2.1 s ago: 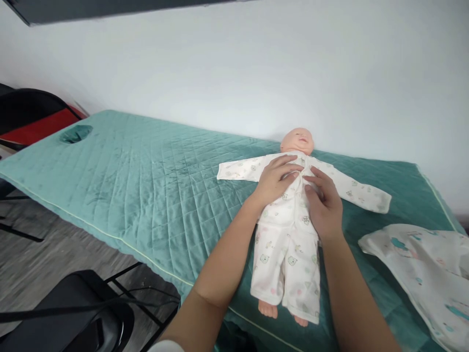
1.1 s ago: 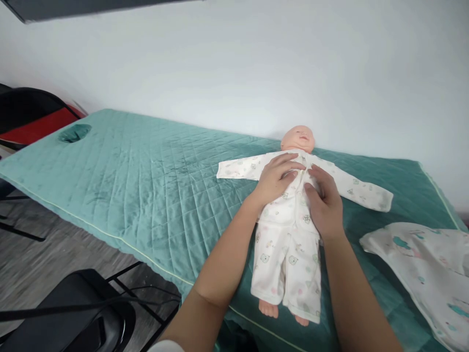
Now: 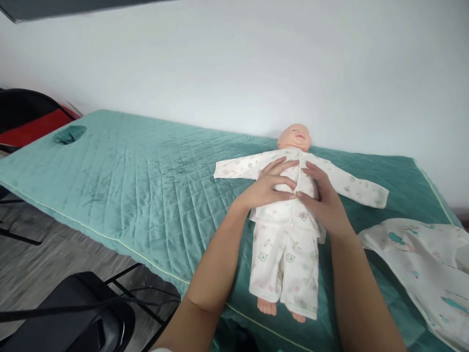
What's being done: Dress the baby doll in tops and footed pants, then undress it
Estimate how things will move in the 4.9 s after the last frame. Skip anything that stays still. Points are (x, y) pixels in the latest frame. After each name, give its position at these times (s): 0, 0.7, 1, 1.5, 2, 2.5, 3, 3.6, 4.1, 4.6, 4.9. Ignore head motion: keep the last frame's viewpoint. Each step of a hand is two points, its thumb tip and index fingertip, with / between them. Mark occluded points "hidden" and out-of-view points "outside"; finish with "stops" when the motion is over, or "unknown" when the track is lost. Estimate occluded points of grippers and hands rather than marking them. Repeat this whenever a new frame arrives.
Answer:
baby doll: (289, 198) (289, 198) (289, 198) (289, 198) (289, 198) (289, 198) (289, 198) (291, 198) (296, 203) (309, 201) (304, 205)
cream animal-print baby top: (292, 186) (294, 184) (301, 183) (315, 178) (323, 181) (322, 182) (326, 189) (256, 189) (254, 191) (260, 190) (259, 192)
left hand: (296, 197)/(295, 194) (295, 194)/(306, 188) (293, 180)/(289, 182) (268, 168)/(268, 163) (263, 165)/(267, 156) (251, 164)/(263, 151) (241, 164)/(244, 156) (242, 165)/(243, 159) (243, 166)/(248, 153) (238, 168)/(244, 158) (248, 168)/(250, 153)
right hand: (297, 194)/(303, 172) (302, 186)/(307, 181) (327, 180)/(330, 184) (318, 181)/(324, 177) (322, 184)/(328, 169) (325, 181)/(318, 165) (341, 183)/(332, 169) (250, 164)/(248, 164) (253, 168)/(255, 159) (272, 163)/(271, 156) (260, 168)/(261, 161)

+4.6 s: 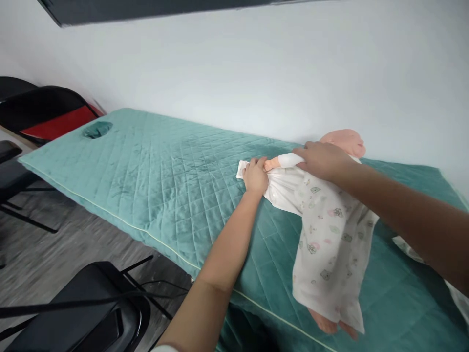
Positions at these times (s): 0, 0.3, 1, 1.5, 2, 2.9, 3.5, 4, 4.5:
baby doll: (336, 203) (329, 207) (315, 198) (311, 204) (300, 197) (295, 191) (291, 197) (305, 193) (305, 190)
cream animal-print baby top: (284, 190) (284, 192) (356, 192) (350, 206) (352, 207) (350, 201) (353, 203) (368, 199) (368, 199)
cream animal-print baby pants: (334, 244) (334, 244) (334, 244) (334, 244) (334, 244) (334, 244) (334, 244) (311, 230) (307, 229)
left hand: (261, 168)/(267, 159) (272, 168)/(274, 154) (263, 169)/(265, 154) (368, 187)/(359, 183) (355, 182)/(349, 178) (336, 171)/(340, 167) (339, 180)/(341, 173) (299, 169)/(300, 159) (300, 171)/(296, 162)
right hand: (298, 164)/(296, 157) (285, 169)/(285, 162) (353, 184)/(355, 172) (365, 186)/(358, 174) (365, 181)/(362, 177) (380, 182)/(378, 182) (401, 186)/(408, 181) (339, 181)/(334, 171) (320, 181)/(324, 163)

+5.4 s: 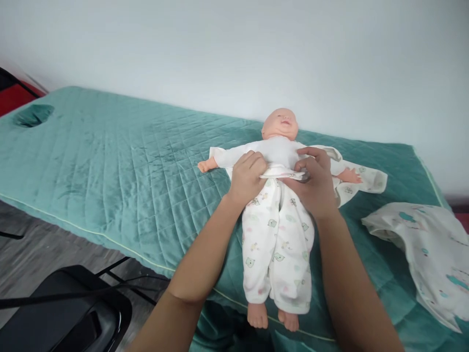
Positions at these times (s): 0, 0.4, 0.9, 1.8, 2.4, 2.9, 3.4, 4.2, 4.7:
cream animal-print baby pants: (278, 237) (275, 247) (277, 256) (280, 266) (280, 263) (283, 254) (278, 237) (278, 249) (278, 254)
left hand: (269, 167)/(261, 177) (264, 169)/(262, 173) (260, 190)/(251, 202) (251, 191)/(250, 189) (249, 190)/(248, 191) (251, 182)/(249, 180) (253, 173)/(257, 169) (252, 200)/(253, 202) (248, 199)/(252, 199)
right hand: (281, 177)/(295, 175) (281, 186)/(296, 197) (280, 184)/(291, 191) (303, 201)/(304, 217) (309, 190)/(320, 216) (301, 203)/(304, 205) (290, 202)/(299, 202) (299, 201)/(305, 211) (288, 218)/(308, 231)

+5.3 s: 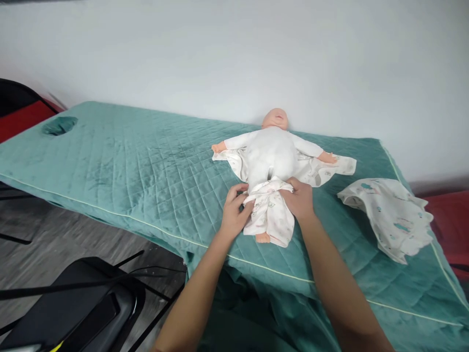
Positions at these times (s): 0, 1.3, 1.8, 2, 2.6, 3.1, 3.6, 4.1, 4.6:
cream animal-print baby pants: (270, 210) (270, 214) (269, 214) (269, 215) (267, 214) (266, 211) (272, 240) (277, 229) (297, 223)
left hand: (254, 200)/(253, 203) (259, 210)/(255, 210) (256, 217)/(254, 212) (255, 216)/(253, 211) (265, 249)/(254, 219) (258, 227)/(248, 219) (247, 271)/(251, 240) outside/(193, 82) unknown
right hand: (281, 187)/(286, 193) (284, 205)/(284, 204) (282, 219)/(283, 216) (275, 230)/(279, 221) (272, 237)/(279, 221) (276, 230)/(281, 216) (304, 257)/(293, 234) (334, 180)/(344, 158) unknown

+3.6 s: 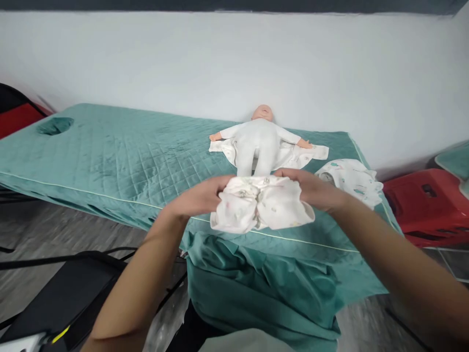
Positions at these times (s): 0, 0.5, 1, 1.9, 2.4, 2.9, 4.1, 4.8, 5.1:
baby doll: (259, 139) (259, 139) (255, 140) (249, 140) (241, 131) (182, 127) (181, 131) stops
cream animal-print baby top: (291, 155) (291, 155) (291, 155) (291, 155) (291, 155) (291, 155) (283, 156) (291, 171) (263, 172)
cream animal-print baby pants: (260, 202) (260, 174) (267, 155) (215, 185) (215, 184) (215, 184) (263, 163) (284, 184) (256, 188)
left hand: (241, 209)/(244, 195) (194, 30)/(203, 79) (191, 28)/(200, 93) (225, 149)/(225, 155) (240, 136)/(248, 138) (168, 129)/(178, 139) (261, 150)/(267, 149) (292, 183)/(295, 151) (254, 176)/(252, 155)
right hand: (280, 200)/(273, 188) (288, 133)/(296, 124) (322, 52)/(324, 92) (251, 134)/(254, 119) unknown

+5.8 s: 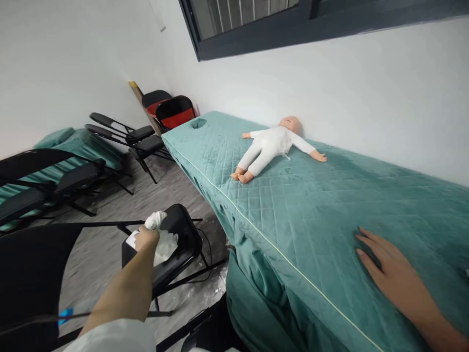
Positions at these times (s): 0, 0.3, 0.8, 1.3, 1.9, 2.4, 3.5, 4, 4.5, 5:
cream animal-print baby top: (158, 238) (163, 245) (174, 240) stops
cream animal-print baby pants: (161, 245) (162, 253) (174, 243) stops
white teal-print baby top: outside outside outside (429, 263) (345, 216) (338, 219) (338, 215) (315, 212) stops
white teal-print footed pants: hidden hidden hidden hidden hidden hidden (325, 217) outside outside outside
left hand: (156, 227)/(147, 227) (170, 241)/(162, 236) (202, 208)/(192, 201) (326, 202)/(330, 193) (335, 203)/(324, 183) (329, 196)/(326, 199) (313, 184)/(323, 191) (308, 183)/(321, 187) (308, 183)/(317, 185) (310, 185)/(315, 185)
right hand: (358, 253)/(350, 232) (358, 253)/(351, 229) (372, 256)/(370, 241) unknown

